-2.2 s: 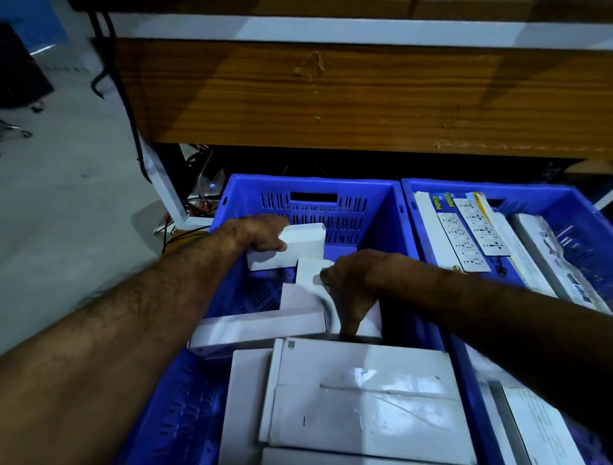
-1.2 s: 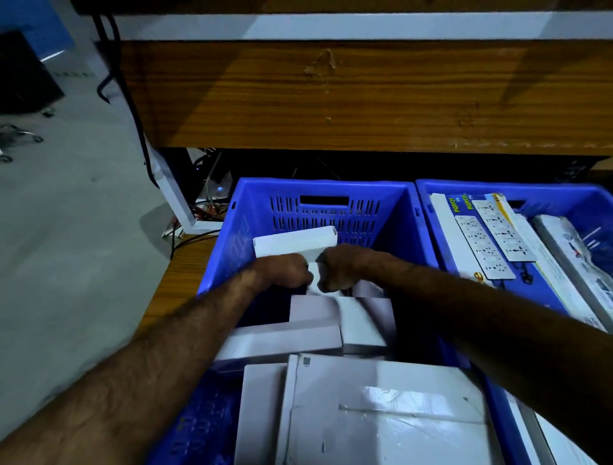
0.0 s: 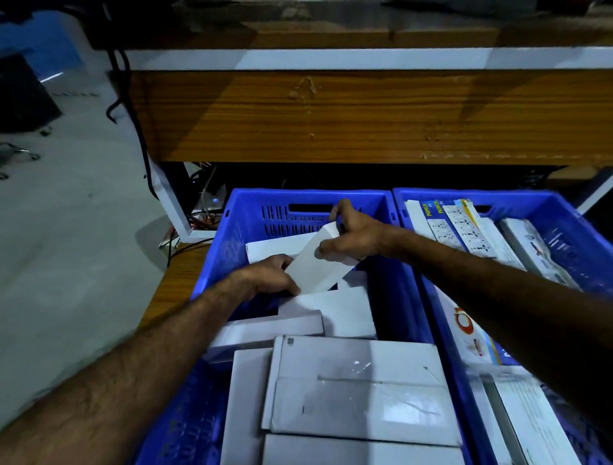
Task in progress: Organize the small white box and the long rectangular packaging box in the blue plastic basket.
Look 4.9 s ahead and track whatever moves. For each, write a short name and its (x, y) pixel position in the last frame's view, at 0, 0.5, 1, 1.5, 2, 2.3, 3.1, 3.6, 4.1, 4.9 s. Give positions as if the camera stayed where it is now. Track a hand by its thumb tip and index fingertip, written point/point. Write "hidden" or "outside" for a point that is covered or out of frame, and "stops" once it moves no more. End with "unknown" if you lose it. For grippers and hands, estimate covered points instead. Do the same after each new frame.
small white box: (278, 248) (278, 248) (278, 248) (278, 248) (279, 243) (274, 245) (285, 253) (287, 254) (279, 263) (279, 263)
small white box: (319, 262) (320, 272) (308, 302) (294, 302) (277, 300) (277, 300) (277, 300) (277, 300) (277, 300) (293, 300)
left hand: (301, 295)/(299, 273) (303, 294)/(301, 259) (305, 278)/(277, 288) (296, 283)/(279, 287) (278, 250)/(275, 222) (265, 252)/(269, 235) (277, 261)/(274, 243) (270, 260)/(278, 244) (258, 300)/(276, 277) (271, 325)/(286, 292)
right hand: (316, 250)/(330, 221) (323, 252)/(321, 258) (327, 296)/(344, 277) (295, 282)/(301, 262) (293, 261)/(295, 230) (308, 257)/(298, 231) (303, 255)/(300, 251) (307, 276)/(308, 255) (295, 288)/(291, 266) (309, 300)/(298, 276)

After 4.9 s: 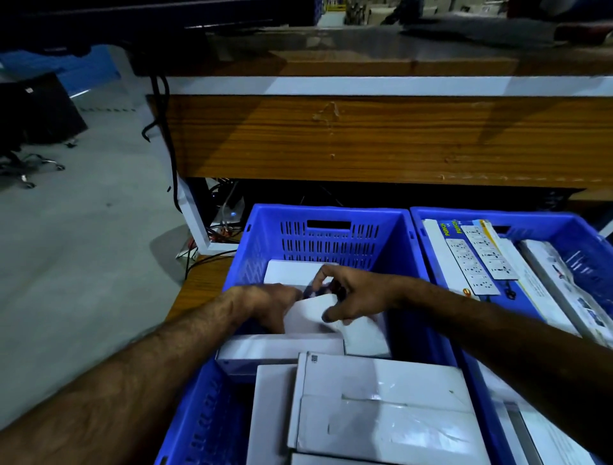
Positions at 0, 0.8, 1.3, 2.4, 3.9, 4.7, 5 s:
small white box: (312, 315) (310, 262) (307, 263) (303, 277) stops
small white box: (362, 337) (362, 337) (362, 337) (325, 313) (305, 265) stops
long white rectangular box: (280, 350) (280, 350) (280, 350) (280, 350) (276, 349) (289, 327) (303, 267)
left hand: (288, 340)/(303, 308) (300, 291)/(299, 242) (280, 271)/(297, 239) (306, 335)/(311, 290) (253, 360)/(289, 336) (248, 356)/(278, 326) (271, 297)/(295, 242)
right hand: (328, 316)/(316, 292) (323, 289)/(318, 239) (320, 280)/(324, 248) (349, 334)/(336, 284) (304, 338)/(312, 336) (321, 343)/(314, 331) (331, 298)/(321, 255)

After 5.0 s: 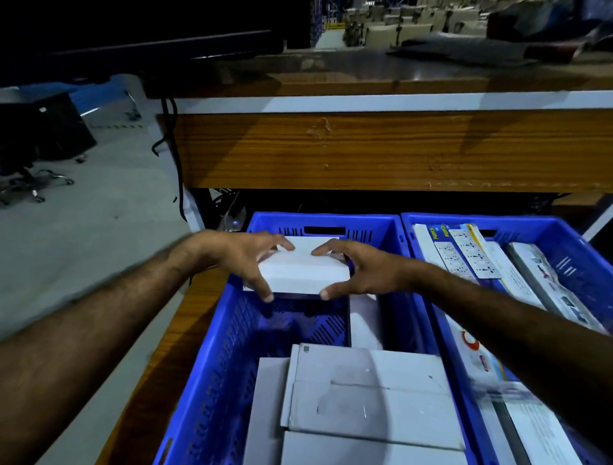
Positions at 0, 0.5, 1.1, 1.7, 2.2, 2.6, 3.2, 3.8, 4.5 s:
long white rectangular box: (299, 268) (302, 242) stops
taped white box: (371, 394) (371, 394) (371, 394) (341, 376) (346, 378) (342, 346) (302, 288) (299, 315) (298, 309)
left hand: (269, 296)/(292, 246) (280, 273)/(293, 219) (301, 266)/(299, 227) (333, 437)/(356, 360) (326, 448)/(349, 357) (320, 355)/(328, 320) (278, 243)/(285, 284) (266, 334)/(276, 307) (281, 291)/(283, 282)
right hand: (324, 296)/(315, 257) (317, 264)/(317, 225) (319, 265)/(320, 223) (383, 462)/(359, 372) (398, 452)/(370, 368) (383, 391)/(368, 329) (345, 326)/(333, 264) (316, 317)/(318, 295) (310, 312)/(311, 288)

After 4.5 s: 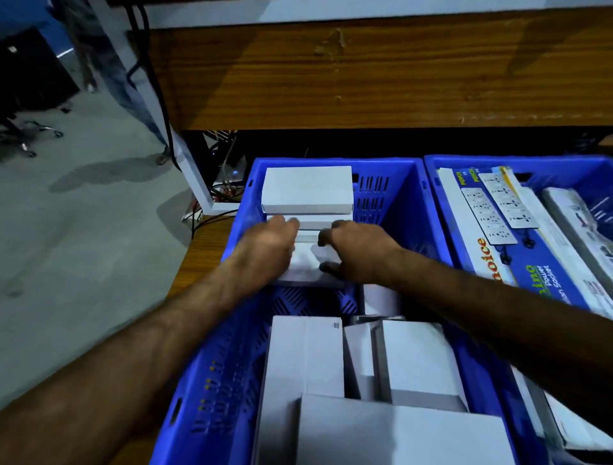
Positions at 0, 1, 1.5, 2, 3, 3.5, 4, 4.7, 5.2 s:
taped white box: (308, 265) (300, 295) stops
wide white box: (402, 433) (377, 454) (315, 263) (308, 256) (299, 296) stops
long white box with small mark: (302, 374) (302, 374) (302, 374) (302, 374) (312, 403) (297, 337) (301, 248) (302, 242) (302, 266)
white box with blue lettering: hidden hidden hidden hidden hidden (292, 392) (292, 392) (292, 392) (305, 395)
left hand: (289, 245)/(291, 236) outside/(378, 403) (291, 303)/(296, 225) (289, 276)/(283, 237) (359, 455)/(270, 346) (285, 315)/(303, 313) (292, 275)/(297, 216) (284, 265)/(286, 226) (340, 393)/(271, 318)
right hand: (321, 267)/(322, 241) outside/(383, 425) (364, 305)/(337, 229) (328, 284)/(318, 238) (343, 384)/(267, 340) (343, 331)/(313, 261) (314, 279)/(310, 216) (314, 268)/(321, 227) (351, 385)/(290, 337)

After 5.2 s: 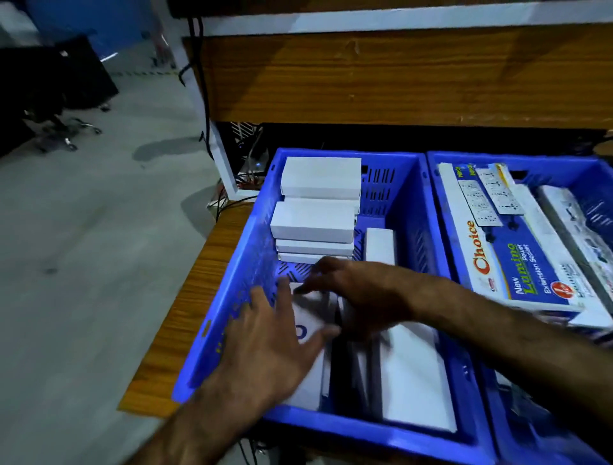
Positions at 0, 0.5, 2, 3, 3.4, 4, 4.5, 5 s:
white box with blue lettering: (308, 343) (292, 309) (320, 204) (313, 207) stops
plain white rectangular box: hidden (309, 349) (309, 349) (313, 268) (312, 263) (313, 263) (312, 276) (302, 274)
left hand: (336, 324)/(284, 269) (309, 290)/(309, 307) (306, 236)/(296, 180) (299, 300)/(293, 251) (290, 267)/(301, 244) (295, 277)/(303, 261) (286, 276)/(300, 259) (311, 315)/(288, 279)
right hand: (346, 329)/(298, 288) (336, 319)/(304, 239) (328, 227)/(349, 178) (332, 295)/(330, 243) (327, 284)/(338, 242) (331, 261)/(335, 244) (326, 272)/(327, 259) (319, 295)/(313, 261)

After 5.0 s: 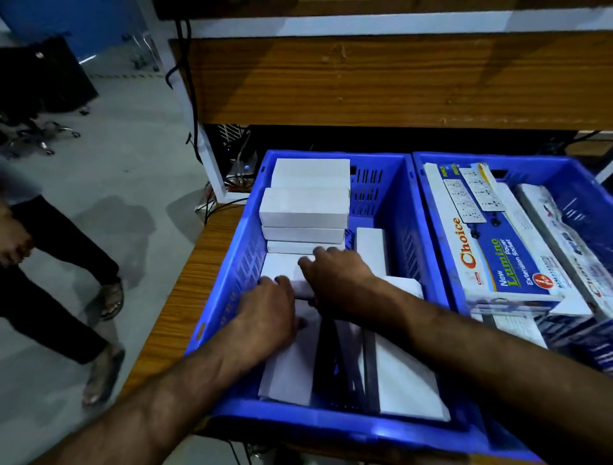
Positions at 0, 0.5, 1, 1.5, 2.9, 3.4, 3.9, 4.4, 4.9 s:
narrow white rectangular box: (291, 360) (292, 347) (286, 316) (283, 266) stops
long white packaging box: (405, 357) (405, 357) (405, 357) (405, 357) (405, 357) (394, 323) (387, 332) (399, 304) (331, 276)
left hand: (305, 315)/(281, 279) (290, 352)/(267, 307) (286, 296)/(250, 269) (314, 250)/(279, 261) (335, 295)/(338, 250) (362, 329)/(421, 276) (352, 324)/(417, 307) (346, 374)/(367, 281) (329, 336)/(318, 250)
right hand: (313, 294)/(306, 261) (306, 321)/(302, 298) (306, 327)/(297, 297) (296, 290)/(304, 238) (329, 294)/(344, 254) (363, 365)/(391, 310) (347, 356)/(398, 317) (353, 304)/(411, 279) (312, 264)/(348, 250)

